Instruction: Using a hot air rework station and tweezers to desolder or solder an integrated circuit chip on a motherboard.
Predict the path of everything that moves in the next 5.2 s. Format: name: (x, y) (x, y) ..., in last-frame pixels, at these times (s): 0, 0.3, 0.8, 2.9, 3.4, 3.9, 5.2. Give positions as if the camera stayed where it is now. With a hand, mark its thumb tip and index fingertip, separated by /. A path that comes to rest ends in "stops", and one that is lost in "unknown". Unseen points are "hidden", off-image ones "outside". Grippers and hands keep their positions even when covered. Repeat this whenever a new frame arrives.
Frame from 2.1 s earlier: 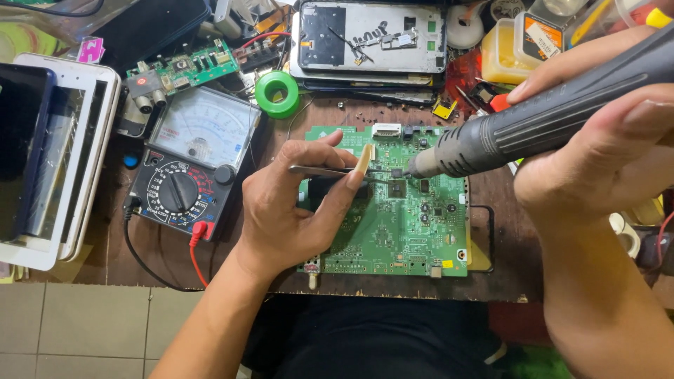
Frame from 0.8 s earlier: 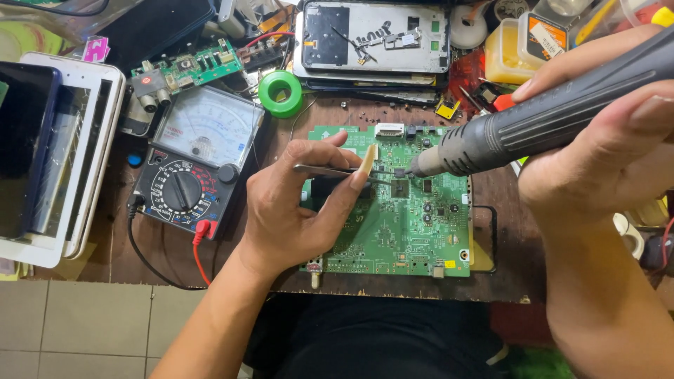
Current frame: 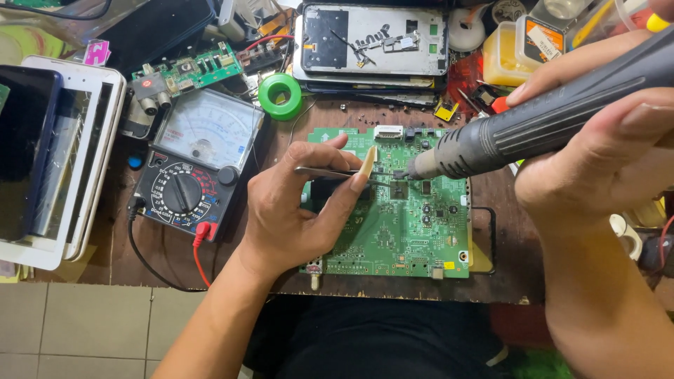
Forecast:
metal tweezers: (341, 176) (342, 175) (343, 176) (325, 189) (328, 187) (323, 187) (494, 1)
left hand: (359, 175)/(345, 165) (359, 175)/(345, 165) (361, 175)/(345, 165) (343, 189)/(328, 180) (347, 185)/(336, 170) (343, 184)/(327, 177) (496, 8)/outside
right hand: (648, 99)/(572, 121) (649, 100)/(574, 116) (658, 93)/(575, 106) unknown

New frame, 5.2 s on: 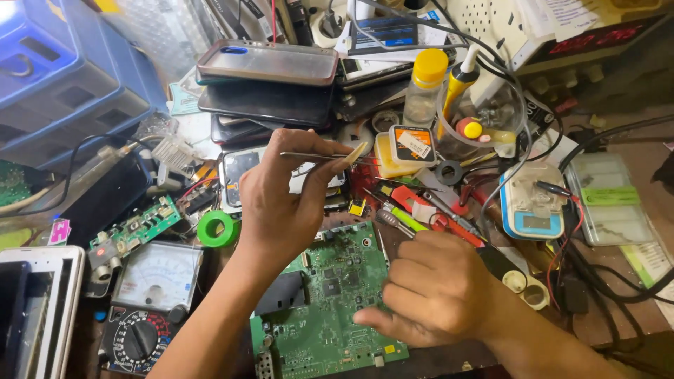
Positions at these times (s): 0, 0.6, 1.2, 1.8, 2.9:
metal tweezers: (329, 157) (353, 147) stops
left hand: (334, 158)/(331, 153) (351, 151)/(351, 144) (359, 149)/(357, 145) stops
right hand: (354, 317)/(411, 303) (353, 305)/(407, 301) stops

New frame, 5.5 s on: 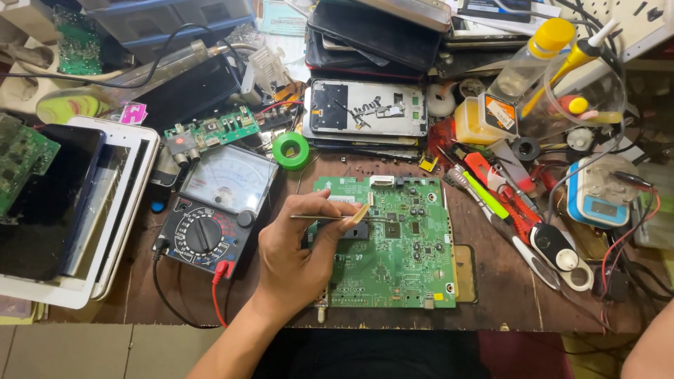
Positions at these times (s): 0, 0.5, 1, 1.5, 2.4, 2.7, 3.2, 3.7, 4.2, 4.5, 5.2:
black hot air gun: hidden hidden (564, 173) (515, 176) (506, 177) (529, 188) (545, 188) (520, 188) (531, 190) (528, 188) (513, 181)
metal tweezers: (337, 218) (339, 215) (345, 207) (347, 206) (347, 206) (347, 206) (348, 207) (348, 207) (347, 206) (337, 204) (340, 204)
left hand: (345, 218)/(333, 216) (344, 214)/(334, 211) (355, 208)/(346, 203) (356, 208)/(348, 203) (355, 206)/(347, 203) (356, 207)/(347, 203) (355, 208)/(347, 204) (355, 207)/(349, 204) (354, 207)/(346, 203) (347, 206)/(338, 200) (350, 205)/(339, 199)

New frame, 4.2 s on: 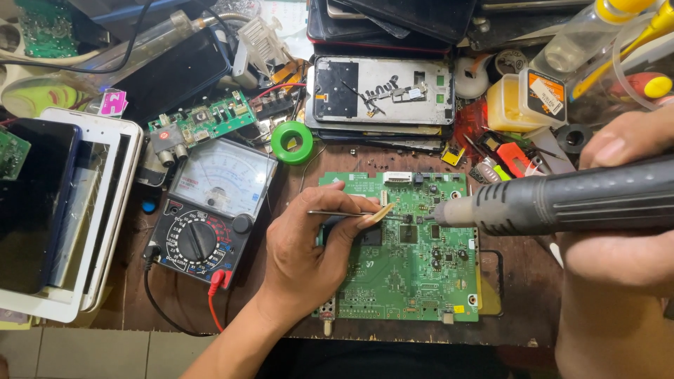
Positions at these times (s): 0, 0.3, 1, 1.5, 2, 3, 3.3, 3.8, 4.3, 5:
black hot air gun: (584, 200) (582, 199) (567, 197) (570, 198) (568, 197) (549, 193) (562, 178) (577, 175) (587, 183) (567, 169)
metal tweezers: (354, 215) (342, 212) (345, 212) (345, 211) (345, 211) (345, 206) (344, 200) (344, 208) (344, 221) (354, 219)
left hand: (363, 214)/(352, 212) (354, 214)/(343, 209) (358, 212)/(345, 207) (357, 212)/(345, 207) (356, 211)/(347, 206) (354, 206)/(341, 198) (349, 200)/(341, 190) (355, 209)/(347, 202) (358, 216)/(354, 215) (360, 215)/(360, 215)
right hand: outside/(614, 165) (665, 194)/(604, 158) outside/(575, 174) outside/(572, 176) outside/(570, 174) (609, 169)/(548, 178) (613, 172)/(529, 186) (615, 156)/(553, 179) outside/(556, 169) (628, 203)/(606, 186)

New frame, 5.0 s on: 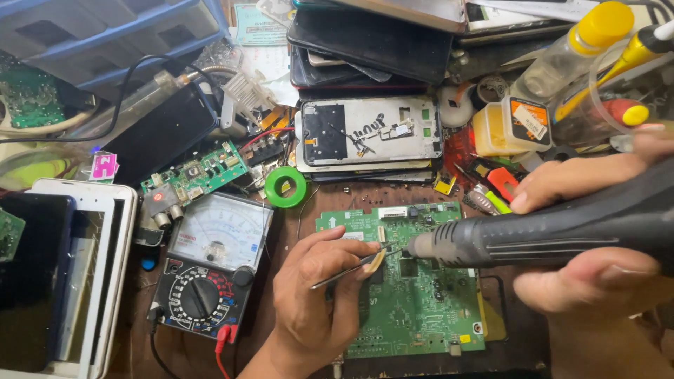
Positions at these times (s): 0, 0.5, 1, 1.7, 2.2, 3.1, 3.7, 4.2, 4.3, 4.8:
black hot air gun: (548, 233) (569, 239) (535, 240) (533, 239) (535, 233) (537, 235) (537, 236) (538, 231) (533, 234) (536, 230)
metal tweezers: (351, 270) (343, 261) (352, 260) (345, 258) (336, 255) (343, 267) stops
left hand: (356, 264)/(356, 265) (347, 261)/(339, 253) (358, 259)/(350, 251) (352, 259)/(342, 247) (343, 254)/(329, 249) (355, 264)/(343, 253) (357, 265)/(346, 252) (361, 266)/(349, 253) (359, 266)/(348, 253) (356, 262)/(345, 249)
right hand: (607, 268)/(585, 253) (617, 247)/(536, 240) (607, 223)/(527, 224) (599, 252)/(557, 227) (591, 232)/(532, 228) (593, 243)/(560, 237) (603, 237)/(530, 228) (597, 225)/(535, 226) (581, 238)/(514, 223) (576, 227)/(521, 233)

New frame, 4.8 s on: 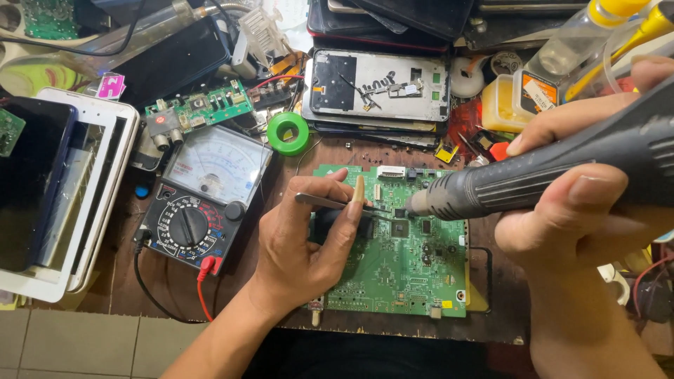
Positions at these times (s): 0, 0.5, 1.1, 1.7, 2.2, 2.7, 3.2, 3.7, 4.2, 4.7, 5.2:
black hot air gun: (542, 174) (571, 165) (598, 160) (569, 167) (558, 170) (559, 173) (560, 174) (565, 171) (557, 168) (562, 171) (562, 173)
right hand: (586, 159)/(525, 186) (579, 164)/(591, 128) (580, 169)/(532, 170) (586, 164)/(616, 127) (569, 167)/(557, 172) (572, 170)/(547, 181) (592, 170)/(594, 142) (596, 168)/(640, 128) (585, 170)/(629, 121) (594, 162)/(616, 131) (596, 160)/(550, 176)

